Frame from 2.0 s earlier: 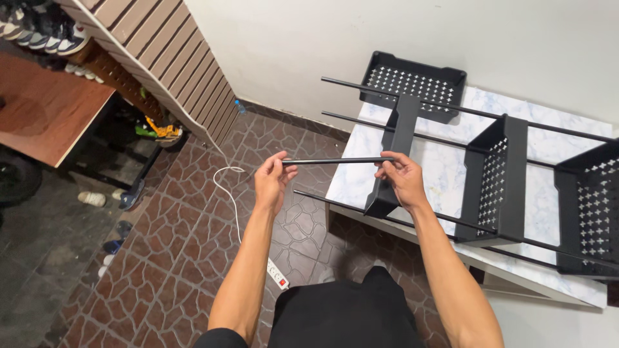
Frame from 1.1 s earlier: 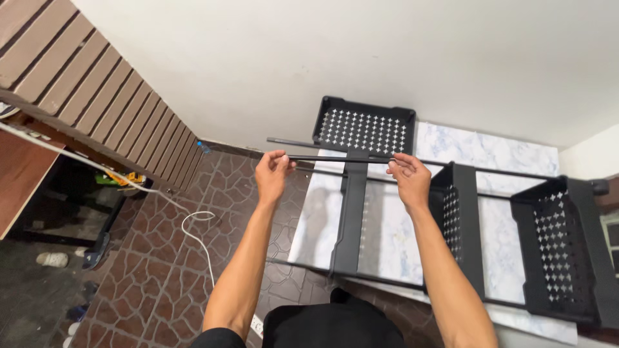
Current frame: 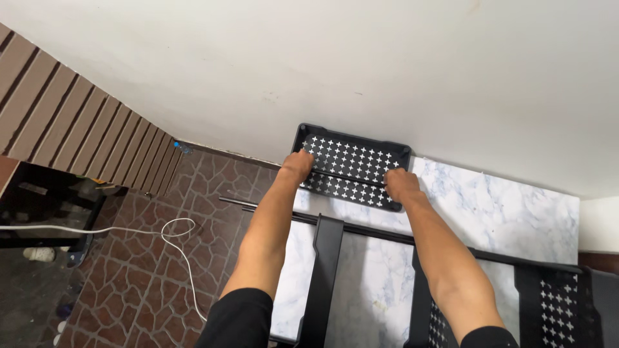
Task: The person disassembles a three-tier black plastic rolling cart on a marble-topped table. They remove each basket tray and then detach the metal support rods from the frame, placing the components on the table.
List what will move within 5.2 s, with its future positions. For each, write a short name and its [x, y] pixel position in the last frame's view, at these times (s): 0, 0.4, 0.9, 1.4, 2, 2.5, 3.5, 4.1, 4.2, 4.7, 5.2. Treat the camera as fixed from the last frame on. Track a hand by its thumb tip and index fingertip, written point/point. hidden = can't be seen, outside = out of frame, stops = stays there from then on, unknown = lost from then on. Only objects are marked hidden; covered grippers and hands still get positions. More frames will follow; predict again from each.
black metal rod: [348, 179] [349, 181] [341, 178] [330, 182] stops
black metal rod: [266, 208] [266, 208] [266, 208] [268, 200] [262, 210] [260, 215] [257, 223] [258, 223] [260, 222] [252, 224] [254, 223]
left hand: [303, 165]/[306, 164] [309, 163]/[310, 163] [294, 146]/[297, 139] [237, 200]/[236, 184] [248, 213]/[245, 199] [254, 212]/[254, 208] [252, 216]/[253, 213] [254, 219]/[254, 212] [255, 220]/[255, 214] [257, 211]/[255, 211] [255, 214]/[259, 212]
right hand: [389, 188]/[388, 183] [386, 190]/[387, 185] [366, 178]/[368, 175] [320, 191]/[319, 191] [321, 201]/[324, 203] [313, 208]/[315, 209] [296, 217]/[299, 221] [297, 218]/[301, 214] [297, 217]/[302, 214] [276, 224]/[280, 214] [278, 222]/[281, 213]

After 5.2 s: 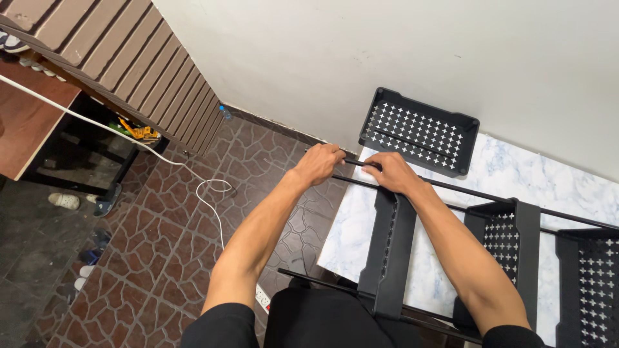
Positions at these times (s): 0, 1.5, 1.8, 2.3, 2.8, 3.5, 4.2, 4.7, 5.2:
left hand: [337, 160]/[341, 159] [345, 161]/[341, 154] [337, 157]/[340, 155] [344, 160]/[344, 154] [339, 159]/[342, 152] [339, 156]/[340, 150] [332, 150]/[336, 144] [322, 144]/[319, 139] [321, 143]/[320, 139]
right hand: [363, 169]/[365, 162] [374, 169]/[376, 166] [371, 166]/[372, 161] [370, 166]/[373, 161] [369, 166]/[372, 162] [373, 163]/[373, 159] stops

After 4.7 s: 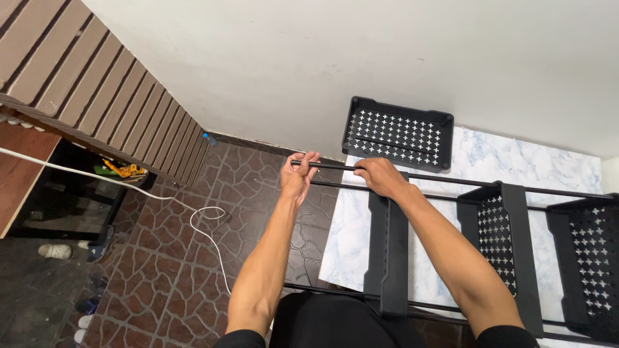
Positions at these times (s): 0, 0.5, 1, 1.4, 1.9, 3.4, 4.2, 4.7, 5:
left hand: [306, 159]/[303, 154] [305, 158]/[303, 153] [308, 156]/[306, 154] [310, 157]/[306, 155] [310, 159]/[306, 154] [322, 162]/[328, 157] [321, 164]/[328, 161] [327, 165]/[327, 160] [322, 163]/[326, 161]

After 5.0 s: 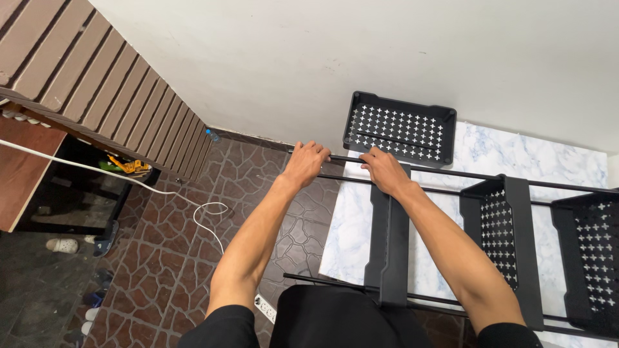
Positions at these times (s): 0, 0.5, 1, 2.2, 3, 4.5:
black metal rod: [338, 158] [338, 157] [337, 157] [336, 157] [332, 155] [381, 173]
left hand: [322, 159]/[326, 158] [324, 159]/[326, 157] [321, 160]/[325, 155] [305, 164]/[317, 158] [311, 152]/[308, 150] [319, 181]/[315, 177]
right hand: [363, 166]/[362, 158] [361, 168]/[364, 158] [363, 163]/[362, 156] [362, 164]/[363, 159] [372, 164]/[364, 159] [439, 169]/[441, 165]

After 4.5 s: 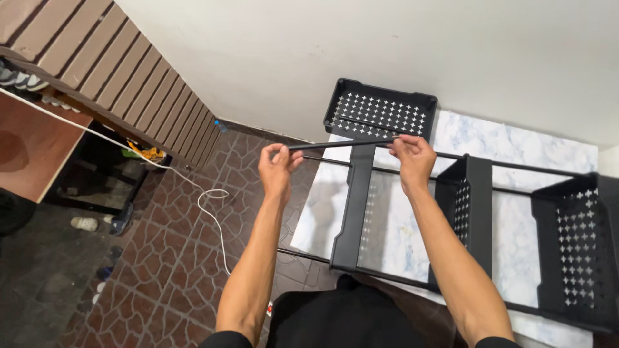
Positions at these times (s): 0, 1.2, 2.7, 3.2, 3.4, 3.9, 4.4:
black metal rod: [340, 144] [376, 122] [383, 125] [389, 125] stops
left hand: [283, 149]/[282, 147] [325, 115]/[322, 110] [338, 119]/[343, 117] [320, 138]/[320, 134] [310, 166]/[309, 160] [352, 258]/[344, 232] [348, 242]/[337, 231]
right hand: [397, 142]/[400, 139] [423, 133]/[425, 126] [426, 127]/[425, 125] [451, 142]/[451, 140] [463, 178]/[464, 176] [478, 267]/[493, 268] [485, 257]/[497, 271]

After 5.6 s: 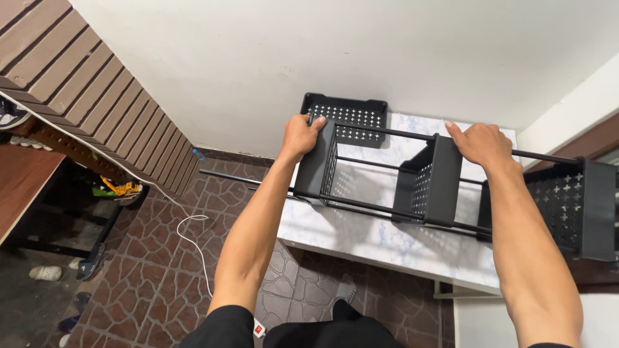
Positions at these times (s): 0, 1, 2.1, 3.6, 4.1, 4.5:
black three-tier cart frame: [429, 182] [434, 157] [434, 153] [427, 155] [427, 151] [427, 148]
black metal rod: [246, 181] [246, 181] [246, 181] [266, 159] stops
left hand: [324, 119]/[316, 129] [323, 104]/[322, 105] [259, 141]/[255, 134] [250, 153]/[252, 149] [263, 155]/[260, 152] [263, 153]/[260, 149]
right hand: [447, 125]/[465, 152] [444, 93]/[454, 107] [323, 146]/[327, 140] [295, 161]/[304, 163] [298, 163]/[310, 164] [299, 163]/[309, 155]

